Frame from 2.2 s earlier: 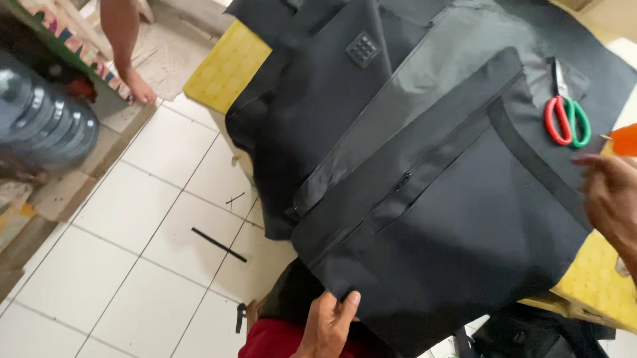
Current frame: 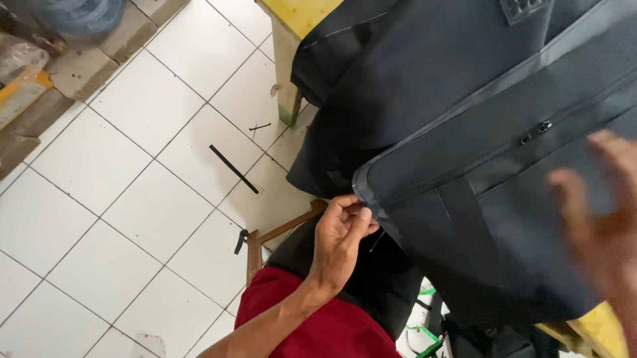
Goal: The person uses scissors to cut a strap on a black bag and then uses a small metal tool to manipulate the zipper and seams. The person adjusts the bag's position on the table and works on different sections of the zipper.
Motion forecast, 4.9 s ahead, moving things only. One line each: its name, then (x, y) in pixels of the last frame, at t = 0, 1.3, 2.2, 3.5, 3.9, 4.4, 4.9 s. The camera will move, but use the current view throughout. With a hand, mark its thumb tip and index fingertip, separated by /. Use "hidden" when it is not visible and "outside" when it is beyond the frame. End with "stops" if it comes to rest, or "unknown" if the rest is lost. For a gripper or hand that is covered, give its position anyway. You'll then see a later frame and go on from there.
black zippered bag panel: (518, 189) (565, 208) (572, 180) (567, 182) (570, 184) (507, 214) (497, 223)
small bent brass tool: hidden (618, 30) (555, 26) (553, 25) (574, 37) (557, 79) (552, 79)
left hand: (367, 218)/(369, 207) (371, 231)/(368, 214) (365, 233)/(356, 242) (364, 234)/(355, 244) (369, 234)/(362, 242) (375, 240)/(369, 238) (373, 253)/(372, 228)
right hand: (559, 177)/(593, 146) (603, 95)/(580, 56) (553, 76)/(542, 72) (542, 77)/(538, 70) (548, 74)/(558, 77) (481, 121)/(532, 82) (483, 120)/(527, 84)

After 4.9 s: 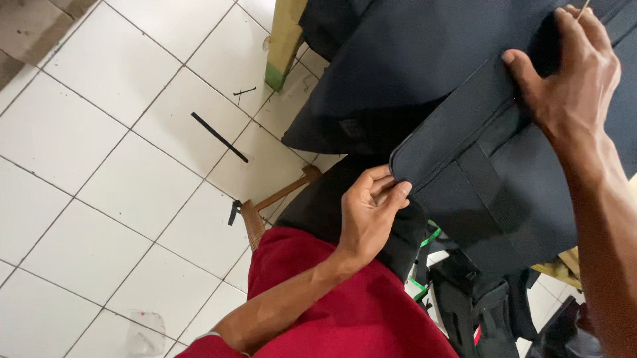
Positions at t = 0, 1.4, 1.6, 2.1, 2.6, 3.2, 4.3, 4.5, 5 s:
black zippered bag panel: (527, 154) (574, 122) (575, 118) (579, 112) (582, 112) (553, 130) (574, 116) (579, 117) (567, 135)
small bent brass tool: (582, 10) (589, 8) (587, 9) (594, 4) (592, 6) (584, 8) (588, 8) (587, 10) (561, 56)
left hand: (408, 193)/(401, 173) (401, 186)/(387, 174) (402, 186)/(390, 178) (400, 180)/(396, 184) (402, 182)/(395, 185) (410, 189)/(394, 173) (406, 152)/(410, 129) (409, 151)/(426, 146) (418, 155)/(432, 148)
right hand: (507, 58)/(556, 17) (549, 50)/(561, 20) (548, 53)/(562, 20) (550, 49)/(565, 19) (545, 50)/(564, 19) (538, 55)/(555, 21) (535, 52)/(560, 19) (534, 53)/(559, 21) (506, 92)/(532, 67)

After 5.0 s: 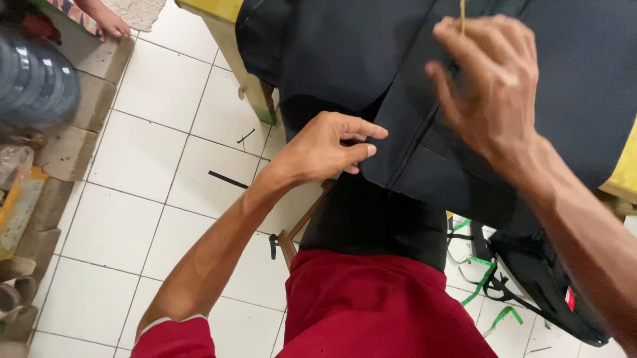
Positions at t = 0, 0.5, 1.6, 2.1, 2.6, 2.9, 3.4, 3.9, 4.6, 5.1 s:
black zippered bag panel: (508, 85) (516, 117) (512, 131) (515, 133) (521, 133) (526, 136) (530, 133) stops
small bent brass tool: (463, 16) (396, 158) (399, 158) (399, 156) (428, 163) (430, 168) (417, 165) (454, 191) (437, 202) (438, 206)
left hand: (374, 154)/(389, 141) (380, 163)/(392, 140) (374, 181)/(396, 141) (370, 177)/(392, 140) (380, 171)/(395, 141) (383, 173)/(398, 140) (394, 170)/(396, 140) (391, 170)/(396, 139) (392, 173)/(398, 139) (396, 171)/(402, 136)
right hand: (431, 67)/(441, 37) (371, 188)/(384, 172) (384, 180)/(385, 170) (385, 179)/(382, 172) (410, 190)/(405, 178) (397, 194)/(408, 180) (393, 190)/(400, 177) (440, 204)/(438, 186) (449, 194)/(438, 179) (419, 198)/(413, 184)

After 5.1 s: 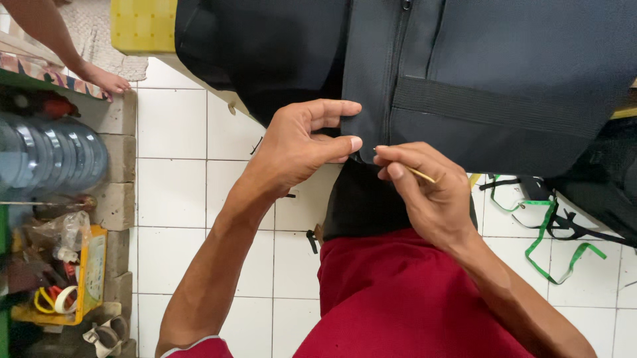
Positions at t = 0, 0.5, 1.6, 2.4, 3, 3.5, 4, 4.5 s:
black zippered bag panel: (488, 60) (482, 60) (482, 62) (475, 65) stops
small bent brass tool: (413, 171) (389, 194) (396, 158) (392, 158) (392, 157) (390, 159) (399, 157) (396, 174)
left hand: (356, 149)/(358, 110) (358, 150)/(359, 111) (349, 156)/(358, 108) (347, 157)/(360, 109) (345, 157)/(358, 109) (345, 156)/(356, 109) (344, 160)/(359, 110) (346, 152)/(355, 110)
right hand: (392, 168)/(381, 156) (373, 191)/(370, 176) (387, 160)/(386, 154) (379, 162)/(376, 160) (378, 159)/(375, 158) (376, 161)/(373, 159) (387, 161)/(384, 158) (381, 174)/(381, 168)

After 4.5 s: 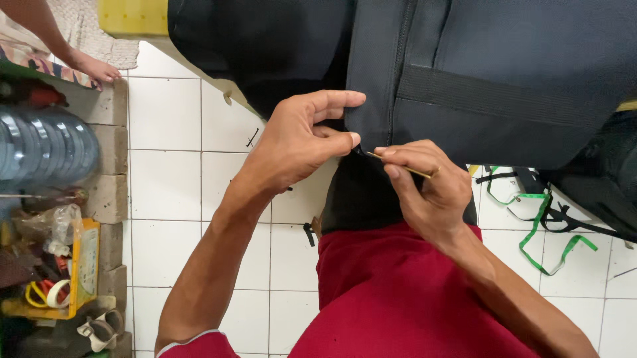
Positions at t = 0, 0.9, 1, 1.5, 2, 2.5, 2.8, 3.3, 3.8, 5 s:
black zippered bag panel: (488, 55) (481, 53) (481, 53) (497, 27) outside outside outside outside outside outside
small bent brass tool: (402, 166) (397, 157) (394, 156) (396, 158) outside outside outside outside outside hidden
left hand: (351, 143)/(359, 99) (345, 145)/(360, 102) (346, 145)/(359, 103) (344, 138)/(352, 100) (343, 89)/(330, 46) outside outside outside unknown
right hand: (387, 166)/(387, 160) (385, 157)/(383, 150) (381, 156)/(378, 152) (383, 159)/(379, 152) outside outside outside outside outside unknown

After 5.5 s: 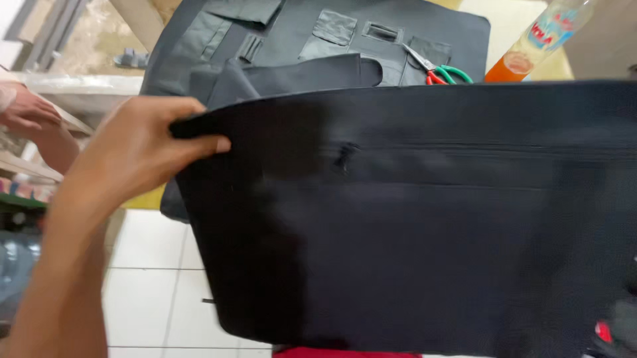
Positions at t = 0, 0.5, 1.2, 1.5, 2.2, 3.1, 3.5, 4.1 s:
black zippered bag panel: (428, 219) (368, 204) (373, 180) stops
left hand: (230, 154)/(207, 159) (290, 117)/(289, 92) (354, 114)/(354, 114) (355, 115)/(349, 115) (354, 125)/(349, 119) (354, 125)/(349, 122) stops

